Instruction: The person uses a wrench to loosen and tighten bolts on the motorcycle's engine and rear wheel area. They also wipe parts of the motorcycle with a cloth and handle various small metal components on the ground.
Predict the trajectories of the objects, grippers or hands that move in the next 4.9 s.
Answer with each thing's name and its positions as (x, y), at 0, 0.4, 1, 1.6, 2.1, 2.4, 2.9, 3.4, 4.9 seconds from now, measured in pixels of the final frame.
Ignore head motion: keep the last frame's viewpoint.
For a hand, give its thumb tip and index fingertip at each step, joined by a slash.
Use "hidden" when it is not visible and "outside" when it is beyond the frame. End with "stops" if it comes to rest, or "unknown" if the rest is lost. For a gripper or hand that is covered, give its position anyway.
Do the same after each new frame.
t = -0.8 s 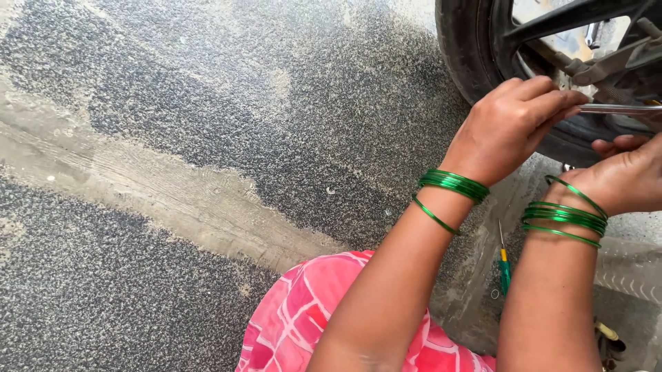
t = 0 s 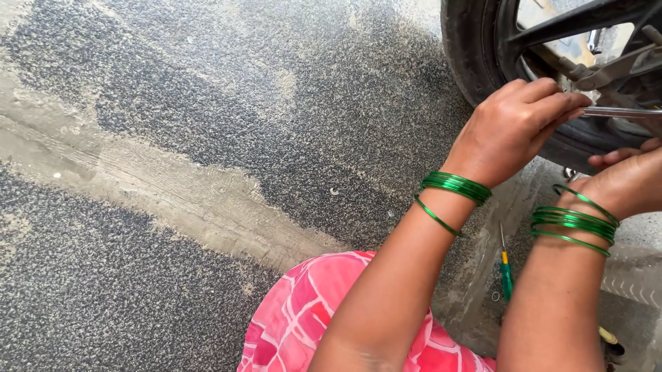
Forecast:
silver metal wrench: (614, 112) (623, 107) (620, 112) (625, 113) (623, 116) (616, 119) (604, 124) (608, 123) (616, 130)
left hand: (573, 117)/(579, 101) (582, 116)/(587, 100) (581, 119)/(589, 103) (580, 120)/(589, 105) (588, 121)/(596, 106) (593, 120)/(594, 109) (568, 121)/(574, 109) (573, 124)/(581, 111) (577, 132)/(585, 119)
right hand: outside/(649, 150) outside/(639, 152) (649, 148)/(636, 161) (657, 139)/(641, 153) (587, 151)/(551, 165) (340, 189)/(344, 178) (493, 169)/(492, 171) (633, 156)/(633, 140) (643, 150)/(626, 154)

